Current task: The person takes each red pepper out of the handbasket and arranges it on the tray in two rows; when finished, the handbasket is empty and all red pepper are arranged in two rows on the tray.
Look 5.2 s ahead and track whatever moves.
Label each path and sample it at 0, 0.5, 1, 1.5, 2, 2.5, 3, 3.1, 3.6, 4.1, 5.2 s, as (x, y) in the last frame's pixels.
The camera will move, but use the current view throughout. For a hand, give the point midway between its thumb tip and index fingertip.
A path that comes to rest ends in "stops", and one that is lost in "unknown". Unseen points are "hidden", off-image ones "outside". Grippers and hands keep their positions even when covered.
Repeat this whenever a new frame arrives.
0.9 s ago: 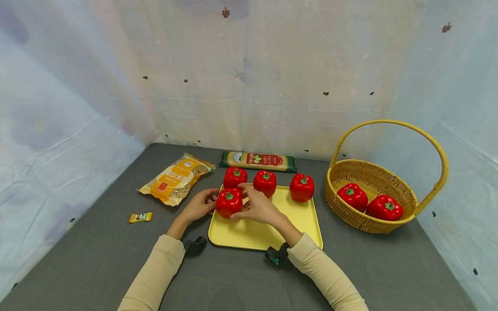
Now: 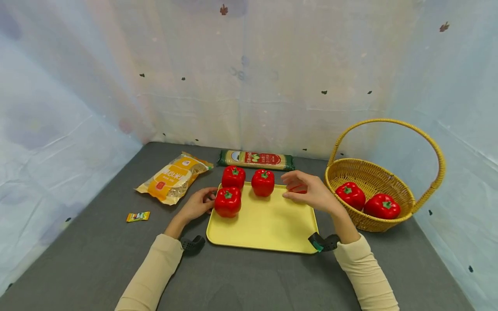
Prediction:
red bell pepper: (350, 196) (350, 196) (350, 196) (350, 196) (351, 196) (348, 194) (348, 187) (349, 183) (345, 172) (321, 174) (269, 198)
right hand: (280, 188) (324, 179) (345, 175) (347, 179) (348, 185) (348, 189) (351, 181) (353, 177) (350, 170) (327, 173) (271, 197)

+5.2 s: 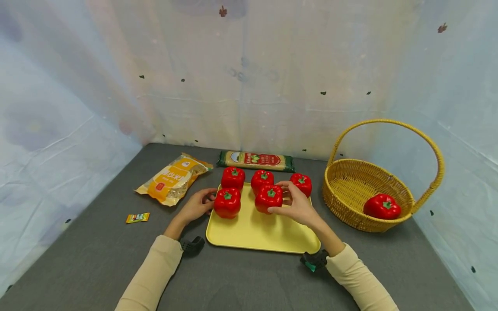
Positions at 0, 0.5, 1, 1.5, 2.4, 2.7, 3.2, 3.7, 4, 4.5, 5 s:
red bell pepper: (268, 199) (264, 203) stops
right hand: (270, 197) (266, 202) (263, 201) (262, 202) (297, 190) (327, 180) (350, 176) (362, 175) (365, 176) (364, 187) (364, 196)

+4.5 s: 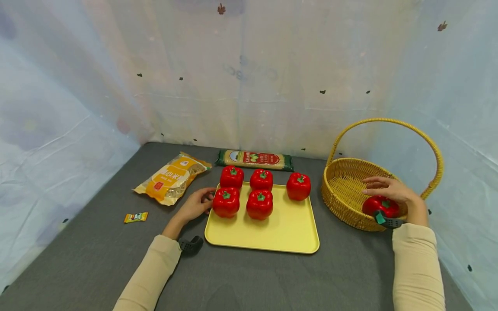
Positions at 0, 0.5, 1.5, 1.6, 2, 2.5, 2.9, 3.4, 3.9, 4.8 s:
red bell pepper: (381, 206) (381, 206) (368, 188) (366, 183) (350, 177) (325, 190) (308, 200) (302, 206) stops
right hand: (363, 186) (363, 195) (360, 177) (359, 173) (344, 172) (318, 185) (303, 198) (296, 204) stops

